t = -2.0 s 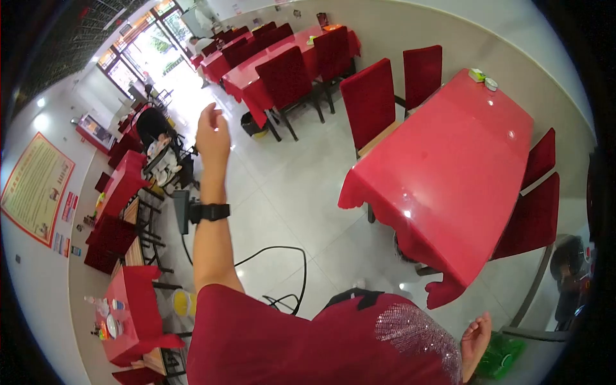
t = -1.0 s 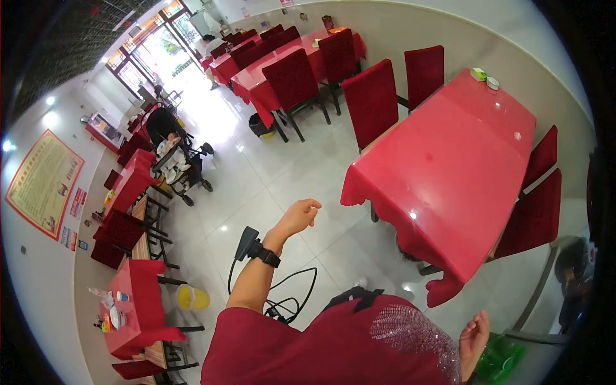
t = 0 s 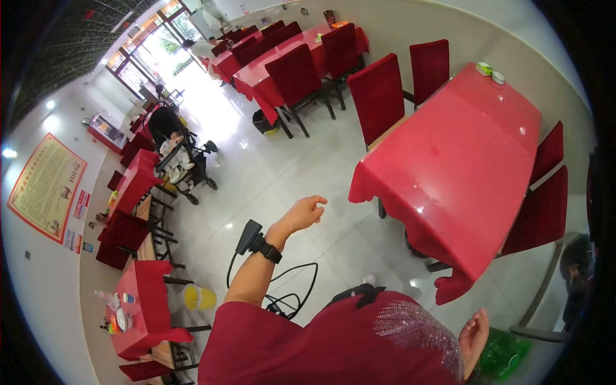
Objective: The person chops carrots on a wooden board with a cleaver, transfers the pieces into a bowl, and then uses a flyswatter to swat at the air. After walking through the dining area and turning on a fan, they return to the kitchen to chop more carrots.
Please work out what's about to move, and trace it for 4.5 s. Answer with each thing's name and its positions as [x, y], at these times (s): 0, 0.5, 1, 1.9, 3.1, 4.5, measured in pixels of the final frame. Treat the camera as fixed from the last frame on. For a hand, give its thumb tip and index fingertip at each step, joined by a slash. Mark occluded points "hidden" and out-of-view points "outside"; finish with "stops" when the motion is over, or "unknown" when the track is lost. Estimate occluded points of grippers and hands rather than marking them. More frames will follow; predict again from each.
left hand: [320, 210]/[325, 206] [318, 219]/[323, 216] [334, 222]/[338, 220] [304, 184]/[311, 176] [350, 237]/[353, 231] [419, 344]/[418, 338]

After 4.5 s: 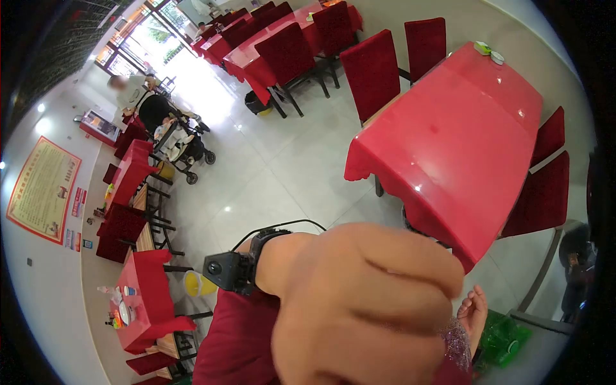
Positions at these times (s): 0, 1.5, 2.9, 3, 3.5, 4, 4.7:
left hand: [419, 347]/[419, 342] [520, 282]/[519, 282] unknown
right hand: [476, 294]/[477, 286] [525, 331]/[527, 328] unknown

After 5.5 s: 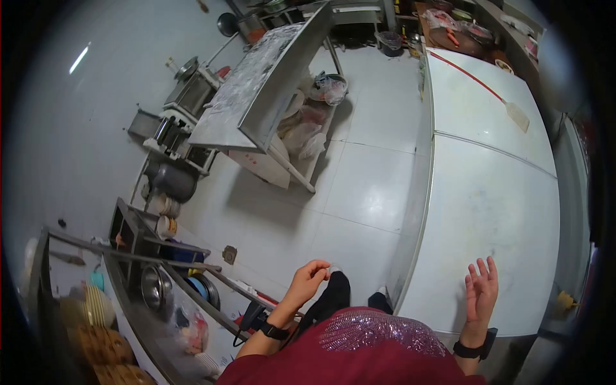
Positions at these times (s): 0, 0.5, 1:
left hand: [323, 269]/[328, 266] [272, 209]/[276, 207] [315, 127]/[319, 128]
right hand: [480, 275]/[488, 257] [405, 216]/[420, 205] [386, 106]/[396, 107]

